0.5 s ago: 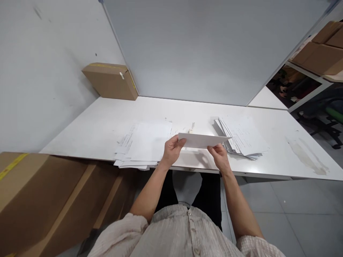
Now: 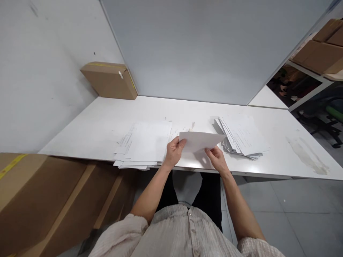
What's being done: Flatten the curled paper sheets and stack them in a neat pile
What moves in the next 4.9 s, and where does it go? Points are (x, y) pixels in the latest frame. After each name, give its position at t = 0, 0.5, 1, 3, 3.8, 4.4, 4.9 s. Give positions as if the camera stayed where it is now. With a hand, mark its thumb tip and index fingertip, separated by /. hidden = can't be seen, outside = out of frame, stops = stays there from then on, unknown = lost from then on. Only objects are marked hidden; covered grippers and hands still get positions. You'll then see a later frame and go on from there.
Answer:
blank white paper sheets: (200, 141) (204, 172) (205, 166) (150, 142) stops
left hand: (185, 139)/(188, 139) (183, 144)/(184, 140) (184, 145)/(191, 137) stops
right hand: (207, 148)/(204, 144) (213, 172)/(209, 169) (213, 167)/(210, 165) (182, 135)/(186, 139) (241, 133)/(240, 137) (247, 134)/(241, 129) (240, 137)/(237, 136)

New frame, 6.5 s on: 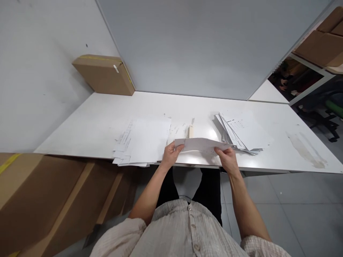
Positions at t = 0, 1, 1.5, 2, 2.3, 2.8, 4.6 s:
white paper sheets with a rectangle drawing: (203, 147) (206, 144) (203, 146) (200, 176) (206, 172) (206, 165) (152, 140)
left hand: (182, 146)/(184, 143) (192, 139)/(190, 123) (191, 141)/(194, 140) (188, 146)/(187, 149) (186, 143)/(187, 144) (186, 142)/(189, 136) unknown
right hand: (215, 148)/(215, 146) (214, 142)/(213, 141) (210, 148)/(208, 145) (208, 174)/(204, 170) (212, 172)/(209, 170) (211, 166)/(209, 166) (176, 142)/(177, 141)

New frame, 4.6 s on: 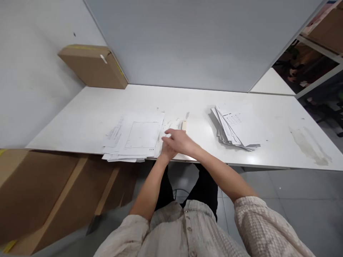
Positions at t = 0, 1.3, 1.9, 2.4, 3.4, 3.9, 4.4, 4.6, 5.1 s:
white paper sheets with an annotated diagram: hidden (189, 150) (184, 146) (193, 147) (192, 134) (191, 137) (207, 132) (203, 137) (200, 158)
right hand: (164, 137)/(166, 136) (212, 155)/(208, 160) (235, 123)/(235, 127) (213, 141)/(214, 149) (206, 138)/(206, 136) (201, 142)/(201, 140) (206, 143)/(211, 138) (204, 149)/(208, 146) (217, 162)/(214, 156)

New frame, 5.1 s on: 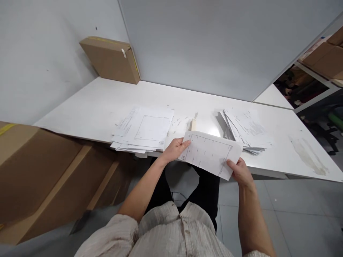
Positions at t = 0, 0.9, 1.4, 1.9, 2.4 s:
left hand: (191, 141)/(195, 143) (192, 140)/(191, 140) (192, 145)/(191, 141) (191, 141)/(191, 136) (186, 135)/(193, 127)
right hand: (227, 159)/(223, 154) (216, 165)/(215, 163) (213, 172)/(211, 169) (213, 171)/(211, 170) (208, 165)/(208, 165)

